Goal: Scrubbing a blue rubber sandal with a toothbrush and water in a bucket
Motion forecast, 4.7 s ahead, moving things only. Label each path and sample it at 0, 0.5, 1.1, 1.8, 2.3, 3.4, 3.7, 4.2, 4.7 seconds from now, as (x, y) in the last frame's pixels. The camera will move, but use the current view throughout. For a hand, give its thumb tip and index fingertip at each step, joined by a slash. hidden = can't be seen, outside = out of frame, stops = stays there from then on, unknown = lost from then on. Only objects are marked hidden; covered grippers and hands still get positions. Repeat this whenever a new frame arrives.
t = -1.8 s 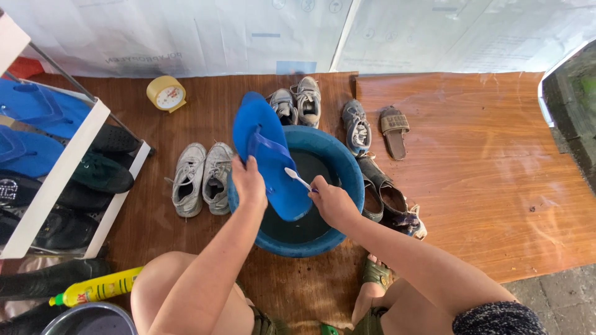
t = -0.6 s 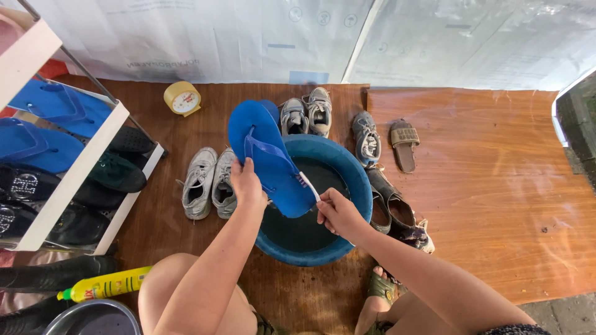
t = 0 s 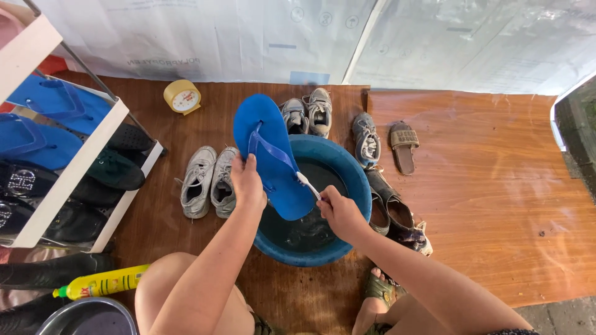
blue rubber flip-flop: (273, 158) (267, 157) (271, 157) (261, 150) (272, 159) (286, 166) (298, 173) (308, 170) (301, 158)
white and purple toothbrush: (313, 190) (306, 201) (301, 210) (304, 208) (314, 192) (309, 189) (305, 183) (323, 168) (318, 179)
left hand: (250, 153)/(239, 149) (247, 157)/(241, 153) (253, 157)/(250, 153) (240, 150)/(232, 146) (252, 153)/(244, 149) (268, 158)/(260, 154) (281, 161)/(270, 158) (295, 184)/(282, 156) (296, 174)/(286, 155)
right hand: (321, 202)/(320, 201) (322, 213)/(317, 207) (318, 218)/(312, 214) (319, 215)/(317, 212) (331, 201)/(324, 197) (324, 201)/(319, 191) (318, 197)/(321, 177) (327, 183)/(327, 175) (328, 189)/(328, 184)

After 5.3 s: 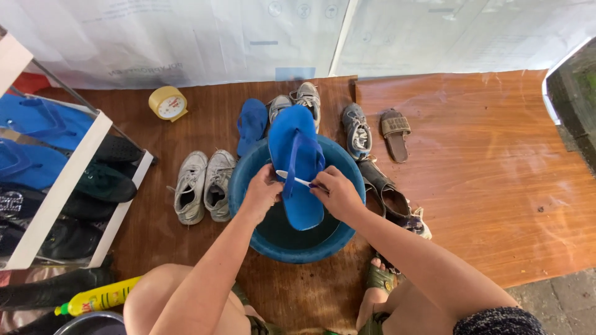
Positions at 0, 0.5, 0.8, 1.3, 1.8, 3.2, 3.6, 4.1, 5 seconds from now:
blue rubber flip-flop: (297, 167) (304, 171) (296, 168) (301, 171) (290, 171) (337, 162) (313, 166) (306, 173) (301, 170)
white and purple toothbrush: (299, 181) (310, 161) (300, 185) (303, 185) (328, 159) (355, 142) (335, 143) (322, 149) (318, 148)
left hand: (283, 187)/(280, 167) (293, 192)/(292, 174) (283, 188)/(281, 169) (289, 189)/(286, 172) (278, 191)/(273, 174) (315, 188)/(300, 178) (308, 168)/(297, 169) (297, 177)/(291, 175) (285, 179)/(276, 166)
right hand: (313, 188)/(313, 185) (321, 176)/(326, 176) (314, 191)/(317, 189) (317, 191)/(320, 190) (333, 177)/(336, 166) (352, 158)/(362, 158) (332, 157)/(338, 157) (321, 160)/(328, 158) (317, 163)/(320, 166)

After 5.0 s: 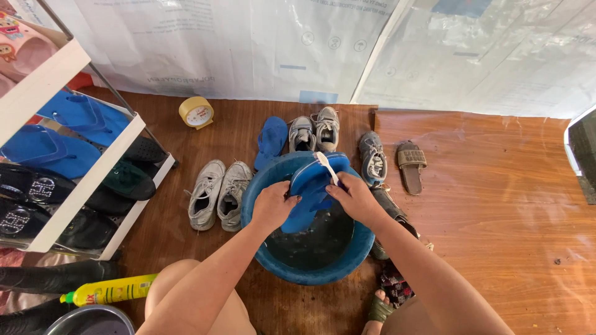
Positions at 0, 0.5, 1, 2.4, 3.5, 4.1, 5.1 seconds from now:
blue rubber flip-flop: (312, 191) (310, 187) (296, 176) (307, 185) (308, 200) (306, 188) (315, 213)
white and purple toothbrush: (332, 171) (332, 171) (329, 202) (331, 199) (339, 195) (332, 202) (352, 170)
left hand: (296, 197)/(288, 183) (293, 191)/(289, 191) (285, 180)/(279, 177) (298, 190)/(294, 181) (295, 200)/(296, 194) (294, 191)/(291, 182) (304, 210)/(301, 205)
right hand: (328, 185)/(332, 189) (330, 184)/(331, 180) (344, 204)/(337, 198) (353, 197)/(343, 193) (360, 192)/(351, 189) (354, 203)/(347, 198) (370, 183)/(364, 174)

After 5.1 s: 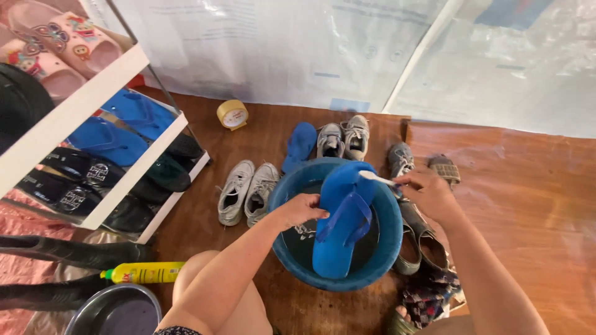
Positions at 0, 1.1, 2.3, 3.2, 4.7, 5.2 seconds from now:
white and purple toothbrush: (382, 181) (384, 180) (381, 187) (374, 195) (352, 202) (346, 201)
right hand: (400, 194)/(394, 185) (401, 190)/(399, 184) (400, 196)/(399, 190) (391, 200)/(392, 196) (372, 203)/(371, 203) (368, 200)/(367, 201)

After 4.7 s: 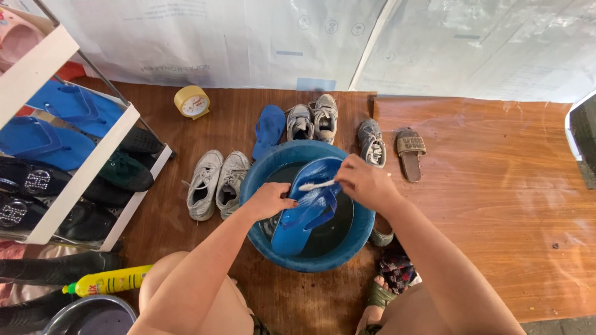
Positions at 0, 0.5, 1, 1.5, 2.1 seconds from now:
white and purple toothbrush: (322, 184) (316, 185) (316, 188) (317, 185) (332, 168)
right hand: (343, 183)/(341, 183) (337, 180)/(337, 182) (335, 184)/(334, 182) (337, 182)/(336, 181) (352, 177)/(347, 153)

